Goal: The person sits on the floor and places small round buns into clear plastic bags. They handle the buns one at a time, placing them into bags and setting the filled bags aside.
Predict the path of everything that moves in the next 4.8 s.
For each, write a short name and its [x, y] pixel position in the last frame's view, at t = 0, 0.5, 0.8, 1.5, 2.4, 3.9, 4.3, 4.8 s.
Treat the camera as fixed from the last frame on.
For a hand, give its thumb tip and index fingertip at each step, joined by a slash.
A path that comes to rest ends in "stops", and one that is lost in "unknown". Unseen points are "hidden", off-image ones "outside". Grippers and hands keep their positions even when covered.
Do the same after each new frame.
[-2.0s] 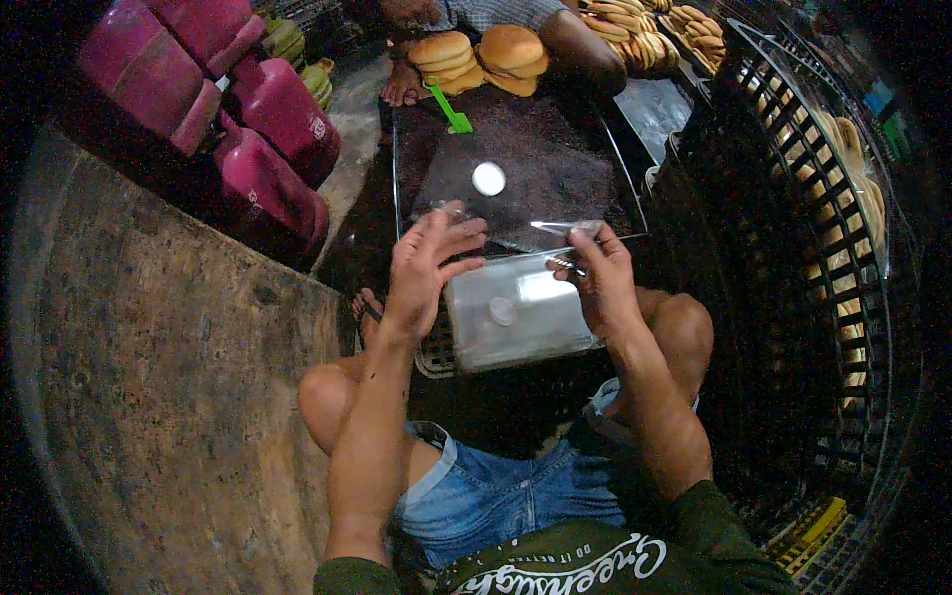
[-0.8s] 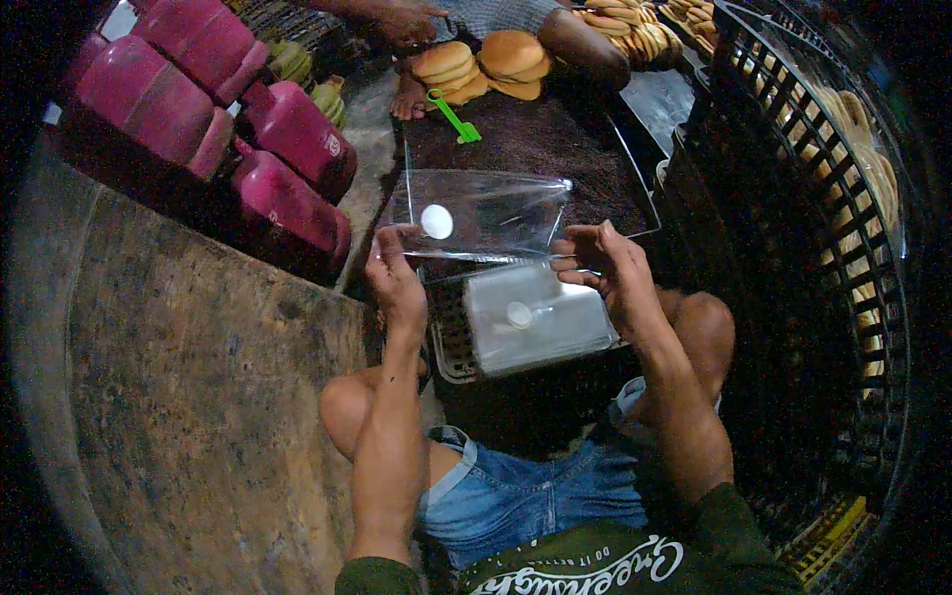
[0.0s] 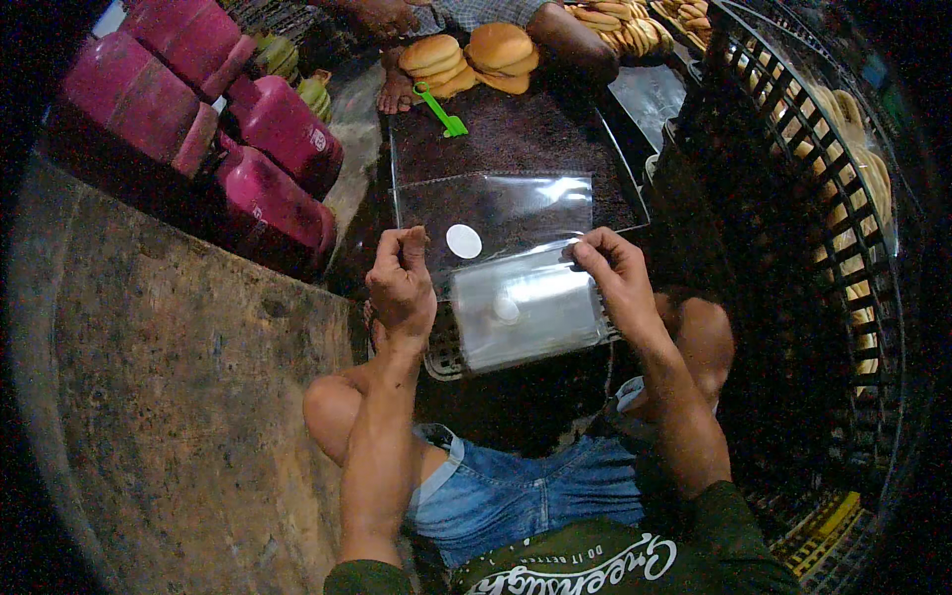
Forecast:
clear plastic bag with round sticker: [494, 220] [569, 235] [522, 249] [540, 223] [504, 249] [477, 190] [463, 201] [491, 179]
left hand: [412, 228]/[414, 237] [505, 267]/[513, 255] [504, 259]/[512, 261] [497, 265]/[497, 256] [430, 245]/[441, 243] [388, 187]/[396, 200] [369, 194]/[385, 204] [375, 180]/[390, 195]
right hand: [574, 251]/[569, 248] [583, 222]/[577, 223] [542, 266]/[544, 252] [581, 233]/[580, 233] [570, 212]/[566, 211] [531, 190]/[533, 200] [537, 179]/[536, 196] [547, 177]/[544, 184]

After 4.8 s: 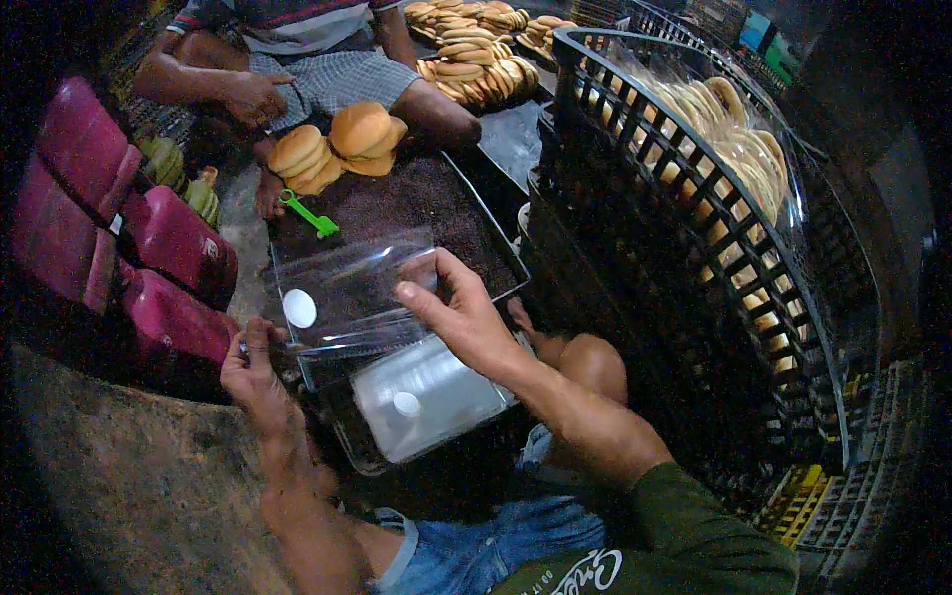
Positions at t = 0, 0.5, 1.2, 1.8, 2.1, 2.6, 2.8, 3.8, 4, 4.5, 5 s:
clear plastic bag with round sticker: [354, 295] [361, 298] [344, 304] [370, 313] [354, 317] [363, 320] [344, 321] [347, 331] [352, 325] [351, 331] [342, 321]
left hand: [252, 316]/[270, 324] [267, 324]/[292, 330] [252, 322]/[276, 331] [275, 311]/[303, 330] [262, 325]/[280, 330] [280, 323]/[300, 343] [259, 322]/[288, 332] [268, 312]/[296, 338] [272, 314]/[301, 340] [254, 333]/[280, 348] [252, 333]/[279, 340]
right hand: [402, 283]/[405, 287] [413, 275]/[420, 296] [395, 278]/[400, 264] [419, 280]/[422, 285] [418, 271]/[414, 274] [403, 306]/[386, 301] [395, 338]/[379, 284] [399, 375]/[373, 337] [394, 367]/[378, 348] [375, 335]/[360, 306] [377, 329]/[374, 314]

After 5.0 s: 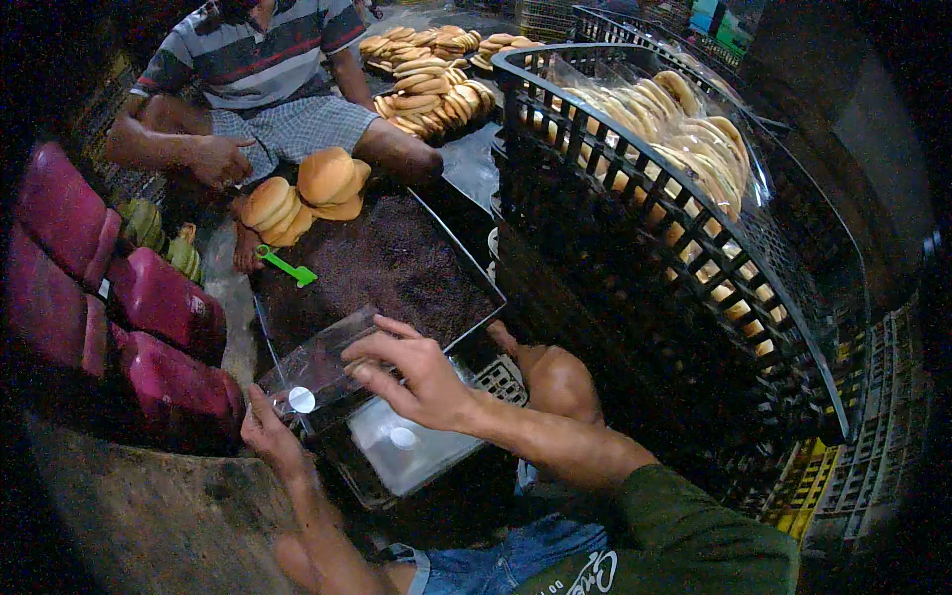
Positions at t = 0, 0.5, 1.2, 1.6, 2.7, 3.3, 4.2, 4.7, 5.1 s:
clear plastic bag with round sticker: [327, 369] [323, 362] [312, 348] [316, 360] [297, 362] [260, 366] [261, 388] [288, 387] [313, 382]
left hand: [246, 388]/[273, 392] [235, 401]/[250, 392] [218, 386]/[239, 383] [227, 394]/[244, 384] [219, 405]/[240, 389] [271, 421]/[218, 407] [240, 423]/[215, 409] [233, 413]/[230, 393] [219, 415]/[257, 422]
right hand: [359, 373]/[355, 360] [366, 361]/[361, 346] [403, 310]/[420, 269] [389, 314]/[401, 280] [383, 333]/[391, 300] [390, 325]/[399, 294] [404, 317]/[411, 286] [418, 306]/[422, 277] [447, 289]/[385, 325]

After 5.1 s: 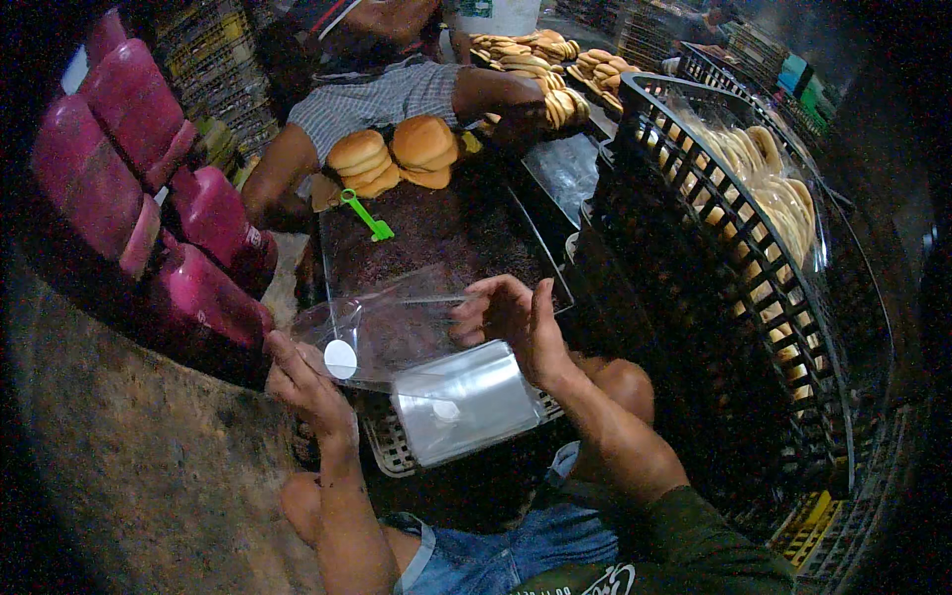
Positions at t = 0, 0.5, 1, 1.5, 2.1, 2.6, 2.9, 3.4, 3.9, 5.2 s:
clear plastic bag with round sticker: [379, 330] [406, 344] [457, 359] [467, 332] [433, 406] [479, 440] [514, 429] [504, 431] [515, 425] [518, 422]
left hand: [270, 339]/[307, 357] [296, 335]/[321, 363] [326, 324]/[351, 360] [395, 346]/[392, 359] [326, 343]/[346, 386] [412, 355]/[435, 390] [426, 355]/[431, 400] [420, 359]/[426, 402] [433, 357]/[438, 400] [437, 356]/[449, 396]
right hand: [546, 271]/[473, 292] [503, 276]/[490, 282] [509, 289]/[487, 287] [513, 278]/[511, 288] [479, 385]/[491, 368] [443, 422]/[428, 406] [443, 413]/[430, 397] [445, 424]/[441, 414] [453, 415]/[448, 405] [453, 415]/[433, 384]

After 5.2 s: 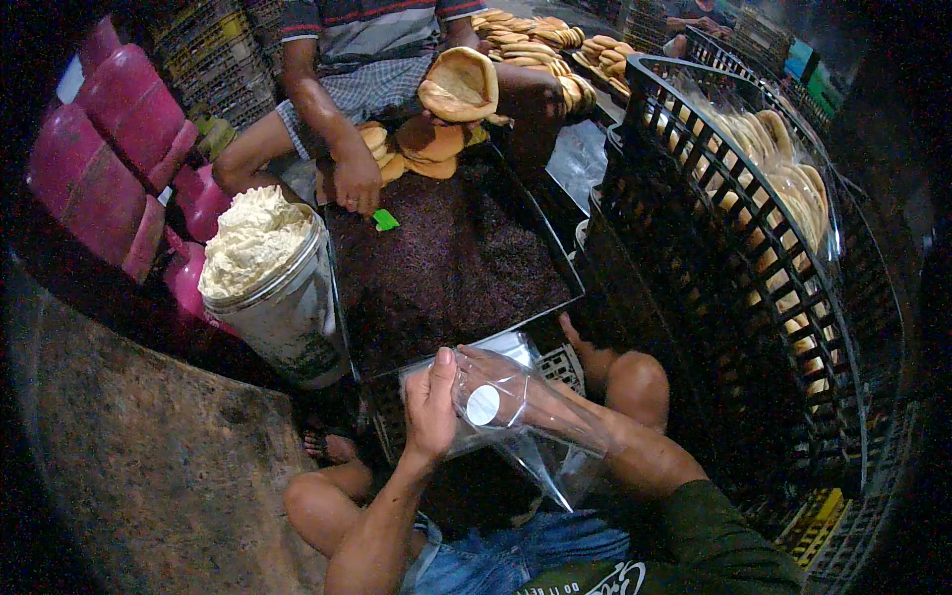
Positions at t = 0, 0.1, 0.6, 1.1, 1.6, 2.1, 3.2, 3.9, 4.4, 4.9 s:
clear plastic bag with round sticker: [528, 416] [533, 415] [482, 323] [438, 278] [424, 309] [424, 309] [459, 297] [425, 285] [422, 279] [417, 293]
left hand: [444, 350]/[458, 390] [450, 353]/[468, 386] [392, 334]/[414, 321] [325, 345]/[374, 305] [326, 328]/[345, 335] [318, 327]/[342, 342] [363, 318]/[374, 333] [329, 325]/[345, 335] [301, 344]/[325, 304] [339, 323]/[352, 319]
right hand: [464, 408]/[443, 377] [467, 411]/[448, 377] [452, 380]/[452, 331] [518, 276]/[510, 283] [503, 303]/[500, 302] [505, 301]/[500, 297] [537, 261]/[533, 268] [516, 281]/[514, 287] [507, 281]/[504, 289] [485, 307]/[486, 302]

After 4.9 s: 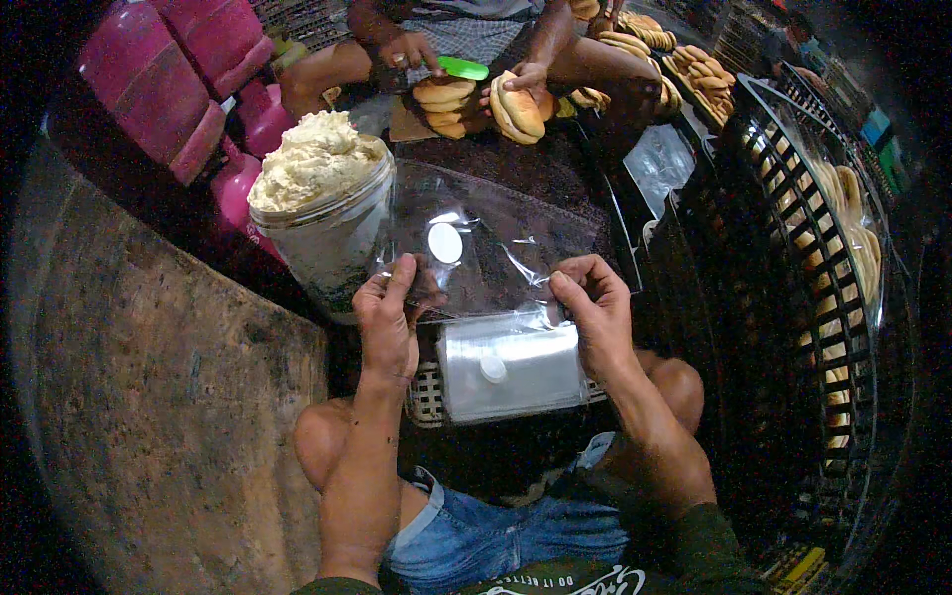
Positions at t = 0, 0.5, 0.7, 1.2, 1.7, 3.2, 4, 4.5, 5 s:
clear plastic bag with round sticker: [491, 245] [476, 269] [428, 252] [311, 224] [377, 248] [497, 316] [476, 317] [453, 333] [492, 356]
folded filled bun: [515, 109] [515, 109] [515, 109] [416, 259] [496, 241] [500, 337] [463, 350] [447, 358] [479, 374]
left hand: [401, 257]/[413, 257] [361, 259]/[402, 257] [325, 253]/[344, 255] [273, 285]/[315, 267] [273, 283]/[307, 260] [493, 327]/[490, 303] [459, 338]/[478, 293] [464, 339]/[438, 262] [488, 321]/[471, 296]
right hand: [557, 277]/[556, 273] [591, 250]/[602, 224] [599, 246]/[609, 230] [404, 308]/[452, 243] [521, 236]/[538, 214] [540, 284]/[539, 284] [536, 282]/[521, 305] [508, 302]/[520, 278] [499, 314]/[497, 295]

